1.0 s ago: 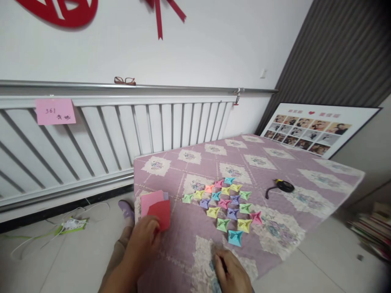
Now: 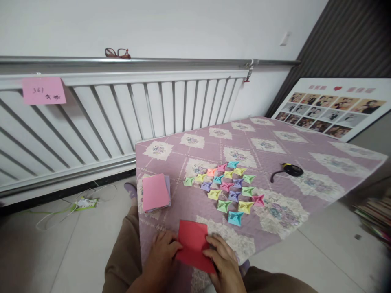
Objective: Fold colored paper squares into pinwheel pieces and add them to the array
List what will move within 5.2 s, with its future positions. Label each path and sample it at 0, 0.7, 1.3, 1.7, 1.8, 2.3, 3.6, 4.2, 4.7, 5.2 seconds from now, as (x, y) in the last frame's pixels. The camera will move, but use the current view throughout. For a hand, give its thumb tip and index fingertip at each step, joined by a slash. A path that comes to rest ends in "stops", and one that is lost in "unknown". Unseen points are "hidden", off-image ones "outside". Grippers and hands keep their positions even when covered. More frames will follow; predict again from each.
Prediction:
red paper square: (194, 245) (194, 237) (193, 237) (193, 237) (193, 237) (195, 237) (189, 233) (191, 233) (190, 233) (192, 243)
left hand: (176, 252)/(183, 250) (179, 242)/(177, 247) (179, 242)/(177, 247) (179, 242)/(176, 247) (179, 242)/(176, 244) (185, 247)/(192, 244) (173, 251)/(182, 238) (181, 246)/(182, 242) (181, 245)/(180, 245) (178, 255)/(180, 258)
right hand: (211, 261)/(203, 254) (204, 242)/(205, 245) (204, 241)/(207, 251) (204, 242)/(208, 251) (204, 242)/(208, 252) (209, 242)/(208, 238) (191, 246)/(186, 242) (191, 250)/(186, 242) (193, 247)/(186, 245) (197, 260)/(193, 261)

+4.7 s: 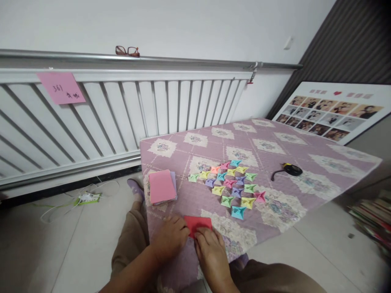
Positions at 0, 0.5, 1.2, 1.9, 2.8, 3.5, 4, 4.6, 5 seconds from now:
red paper square: (197, 225) (199, 235) (198, 234) (200, 235) (202, 235) (201, 231) (202, 242) (194, 235) (195, 234)
left hand: (188, 236)/(187, 236) (186, 245)/(188, 247) (187, 239)/(185, 243) (185, 237)/(183, 240) (195, 240)/(195, 237) (199, 247)/(201, 242) (189, 232)/(192, 234) (190, 221)/(192, 225) (198, 220)/(200, 221)
right hand: (200, 237)/(193, 236) (204, 249)/(200, 250) (205, 244)/(205, 252) (202, 258)/(193, 251) (211, 245)/(207, 237) (210, 249)/(204, 239) (216, 235)/(212, 239) (210, 241)/(203, 239) (209, 243)/(200, 236)

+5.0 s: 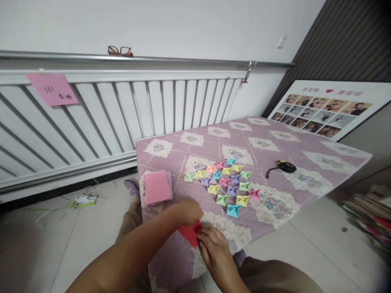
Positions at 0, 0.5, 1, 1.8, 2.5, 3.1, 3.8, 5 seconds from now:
red paper square: (191, 234) (196, 224) (195, 223) stops
left hand: (193, 219)/(195, 220) (194, 249)/(194, 237) (198, 245)/(196, 240) (196, 242)/(194, 243) (197, 244)/(198, 242) (197, 239)/(199, 241) (193, 240)/(196, 239) (189, 233)/(190, 237)
right hand: (204, 241)/(195, 235) (207, 238)/(197, 233) (208, 234)/(199, 231) (208, 236)/(199, 230) (208, 241)/(199, 232) (205, 237)/(200, 237) (205, 235)/(202, 237) (205, 231)/(201, 234)

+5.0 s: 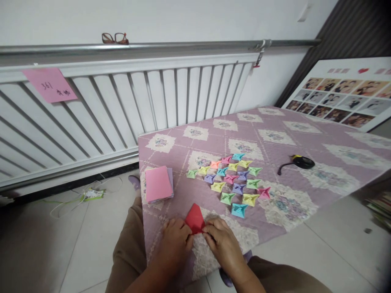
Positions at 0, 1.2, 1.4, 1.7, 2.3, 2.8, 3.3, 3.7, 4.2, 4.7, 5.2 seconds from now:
red paper square: (195, 220) (195, 218) (195, 219) (196, 217) (196, 216) (196, 222) (195, 228) (192, 229) (192, 231) stops
left hand: (189, 233)/(191, 237) (188, 228)/(186, 232) (188, 228)/(186, 230) (193, 234)/(198, 228) (194, 236)/(198, 225) (183, 236)/(191, 230) (193, 249)/(196, 236) (188, 239)/(193, 236) (187, 232)/(189, 218) (187, 233)/(188, 219) (188, 234)/(187, 222)
right hand: (206, 231)/(203, 234) (201, 225)/(205, 232) (202, 225)/(205, 231) (206, 225)/(205, 228) (203, 222)/(201, 220) (201, 227)/(205, 214) (210, 232)/(208, 220) (199, 226)/(195, 218) (200, 225)/(196, 221) (199, 227)/(196, 219) (201, 228)/(197, 226)

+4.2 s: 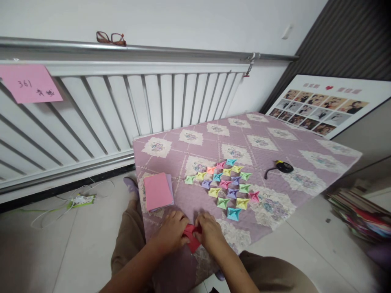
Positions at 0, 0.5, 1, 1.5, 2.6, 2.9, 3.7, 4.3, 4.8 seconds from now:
left hand: (188, 239)/(190, 225) (189, 240)/(188, 226) (189, 241)/(188, 229) (189, 241)/(187, 231) (188, 241)/(188, 232) (188, 239)/(185, 231) (183, 234)/(182, 236) (183, 242)/(189, 233) (183, 245)/(188, 236)
right hand: (199, 231)/(196, 227) (199, 233)/(195, 225) (200, 233)/(198, 232) (201, 231)/(196, 228) (201, 235)/(196, 232) (201, 234)/(198, 233) (201, 237)/(198, 239) (205, 247)/(198, 241) (196, 247)/(187, 237)

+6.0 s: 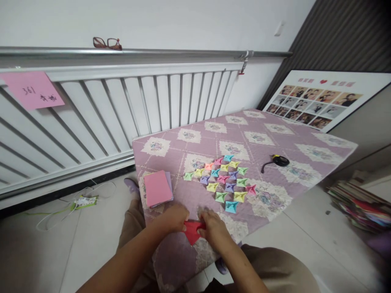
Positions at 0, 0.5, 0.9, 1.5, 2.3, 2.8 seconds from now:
left hand: (184, 231)/(185, 222) (183, 226)/(185, 227) (183, 227)/(185, 227) (182, 235)/(182, 239) (179, 234)/(178, 237) (179, 232)/(175, 235)
right hand: (202, 230)/(200, 221) (201, 230)/(200, 229) (200, 229)/(196, 230) (198, 233)/(195, 234) (200, 231)/(201, 234) (200, 230)/(203, 236)

